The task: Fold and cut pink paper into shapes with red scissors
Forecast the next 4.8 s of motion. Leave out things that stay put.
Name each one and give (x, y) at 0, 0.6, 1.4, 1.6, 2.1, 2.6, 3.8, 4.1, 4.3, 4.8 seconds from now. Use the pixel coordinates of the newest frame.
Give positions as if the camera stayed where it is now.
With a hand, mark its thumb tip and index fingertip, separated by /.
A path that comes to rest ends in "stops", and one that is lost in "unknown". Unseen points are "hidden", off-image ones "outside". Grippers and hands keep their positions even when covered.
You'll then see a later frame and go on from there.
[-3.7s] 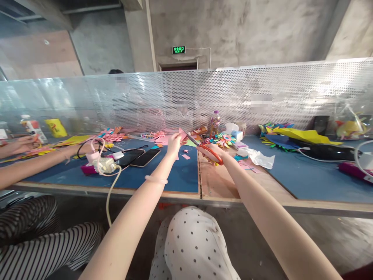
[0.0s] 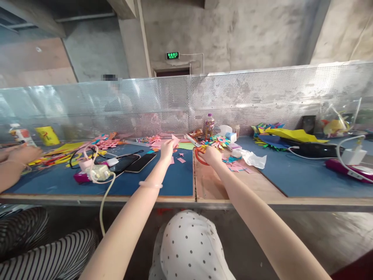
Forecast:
folded pink paper: (175, 140) (175, 141) (175, 141) (176, 142) (179, 144) (188, 149) (191, 151) (189, 151) (188, 150) (189, 147)
left hand: (176, 140)/(178, 141) (176, 142)/(178, 143) (177, 142)/(178, 144) (176, 143)/(178, 144) (181, 145)/(182, 146) (191, 150)/(190, 150) (189, 152)/(189, 150) (189, 150)/(189, 147) (189, 148)/(189, 147) (192, 152)/(191, 148)

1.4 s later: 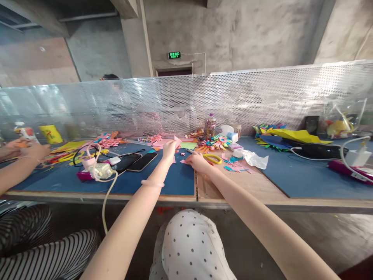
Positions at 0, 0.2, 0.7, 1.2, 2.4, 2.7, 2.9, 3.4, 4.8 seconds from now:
folded pink paper: (177, 141) (177, 141) (181, 143) (190, 148) (193, 151) (191, 150) (190, 150) (191, 147) (192, 147)
left hand: (178, 142)/(180, 143) (178, 142)/(180, 143) (183, 144)/(183, 146) (192, 149)/(192, 150) (191, 152)/(191, 149) (191, 149)/(191, 146) (191, 148)/(191, 147) (194, 151)/(193, 147) (192, 146)/(193, 146)
right hand: (187, 162)/(185, 165) (189, 157)/(185, 158) (228, 147)/(230, 146) (193, 149)/(191, 153) (196, 149)/(197, 148) (196, 152)/(194, 149) (197, 154)/(192, 150) (196, 149)/(194, 147) (193, 148)/(198, 149)

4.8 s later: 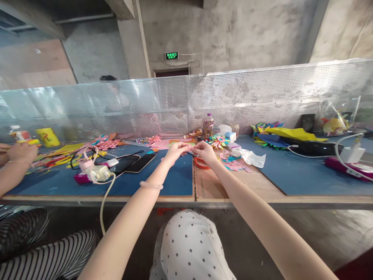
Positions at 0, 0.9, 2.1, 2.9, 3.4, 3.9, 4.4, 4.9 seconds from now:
right hand: (191, 148)/(196, 149) (191, 148)/(196, 148) (191, 148)/(191, 150) (192, 146)/(189, 150) (190, 149)/(188, 152) (189, 151)/(187, 153) stops

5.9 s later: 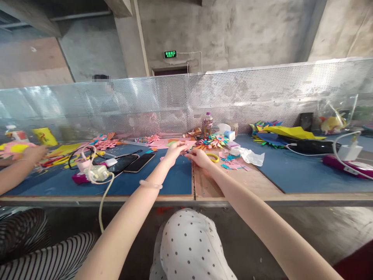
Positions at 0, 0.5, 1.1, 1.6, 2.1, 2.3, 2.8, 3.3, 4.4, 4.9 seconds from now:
red-handled scissors: (201, 159) (198, 157) (203, 147) (197, 150) (188, 152) stops
folded pink paper: (188, 145) (181, 143) (173, 140) (172, 137) (167, 136) (163, 136) stops
left hand: (189, 146)/(188, 145) (183, 142)/(183, 142) (177, 142)/(177, 137) (175, 139)/(174, 135) (172, 138)/(169, 133) (168, 138)/(161, 132) (168, 137)/(163, 132) unknown
right hand: (185, 154)/(187, 157) (198, 159)/(205, 155) (199, 140)/(200, 147) (192, 146)/(191, 147) (187, 151)/(190, 157) (187, 155)/(189, 158) (188, 157)/(190, 158) stops

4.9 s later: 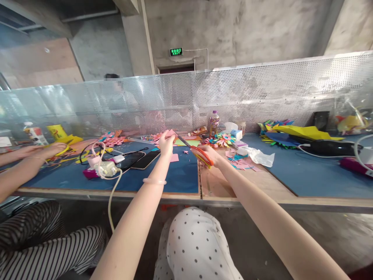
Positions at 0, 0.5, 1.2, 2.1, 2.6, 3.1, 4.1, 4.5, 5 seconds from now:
red-handled scissors: (196, 151) (196, 151) (196, 151) (196, 150) (213, 139) (212, 144) (198, 149) stops
folded pink paper: (170, 134) (170, 134) (170, 135) (173, 136) (175, 137) (183, 139) (180, 136) stops
right hand: (193, 152)/(199, 156) (194, 152)/(198, 156) (194, 153)/(198, 156) (192, 152)/(196, 156) (212, 134)/(207, 140) (204, 137)/(205, 144) (197, 152)/(199, 155) stops

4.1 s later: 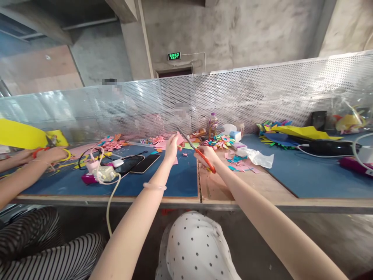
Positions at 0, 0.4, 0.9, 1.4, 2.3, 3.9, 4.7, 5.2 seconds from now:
red-handled scissors: (198, 152) (198, 152) (197, 152) (197, 152) (197, 153) (206, 163) stops
folded pink paper: (179, 139) (179, 138) (178, 139) (178, 139) (178, 139) (187, 146) (194, 150) (196, 148)
left hand: (178, 135)/(181, 137) (178, 135)/(181, 136) (177, 135)/(179, 136) (177, 134)/(180, 137) (177, 135)/(180, 137) (190, 145)/(191, 145) (195, 146)/(197, 149) (194, 150)/(196, 148)

